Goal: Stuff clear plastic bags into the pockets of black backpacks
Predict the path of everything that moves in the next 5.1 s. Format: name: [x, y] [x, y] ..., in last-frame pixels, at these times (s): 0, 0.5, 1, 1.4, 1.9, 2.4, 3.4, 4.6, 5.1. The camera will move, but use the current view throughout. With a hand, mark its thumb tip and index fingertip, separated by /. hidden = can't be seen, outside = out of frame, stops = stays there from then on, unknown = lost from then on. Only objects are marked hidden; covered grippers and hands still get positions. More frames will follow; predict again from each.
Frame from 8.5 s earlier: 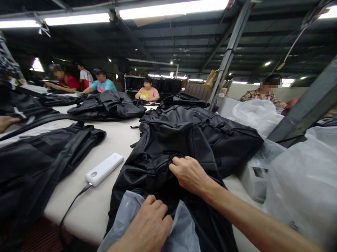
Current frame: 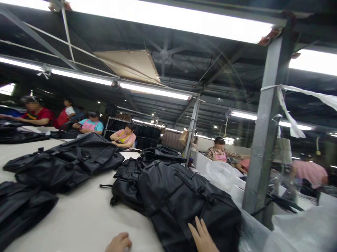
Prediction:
black backpack: [187, 206] [183, 205] [154, 240] outside outside outside outside hidden outside
right hand: [198, 247]/[190, 225] [195, 239]/[185, 234] unknown

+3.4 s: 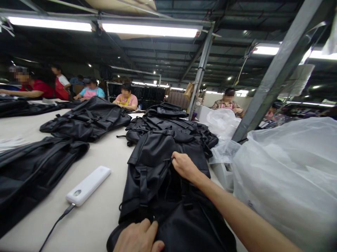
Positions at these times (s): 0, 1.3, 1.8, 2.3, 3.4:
black backpack: [166, 193] hidden [177, 149] stops
clear plastic bag: hidden hidden [321, 162] outside [176, 200]
right hand: [175, 159]/[172, 161] [264, 161]/[254, 165] outside unknown

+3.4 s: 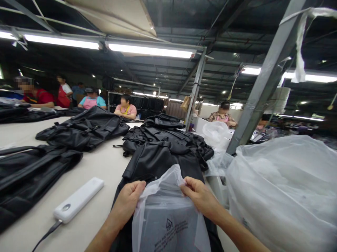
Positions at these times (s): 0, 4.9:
left hand: [145, 181]/[139, 195] [179, 221]/[178, 227]
right hand: [180, 186]/[186, 193] [176, 196]/[170, 196]

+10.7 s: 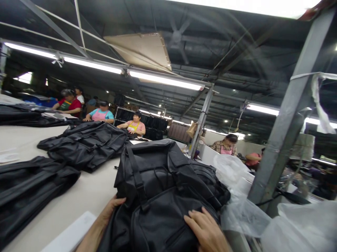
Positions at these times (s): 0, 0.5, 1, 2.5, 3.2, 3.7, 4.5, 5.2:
black backpack: [166, 203] [174, 208] hidden [186, 251] [187, 251] outside outside outside
left hand: [128, 200]/[129, 188] [133, 219]/[141, 200] [135, 215]/[136, 200] outside outside outside outside outside
right hand: [201, 238]/[182, 220] [178, 225]/[172, 218] unknown

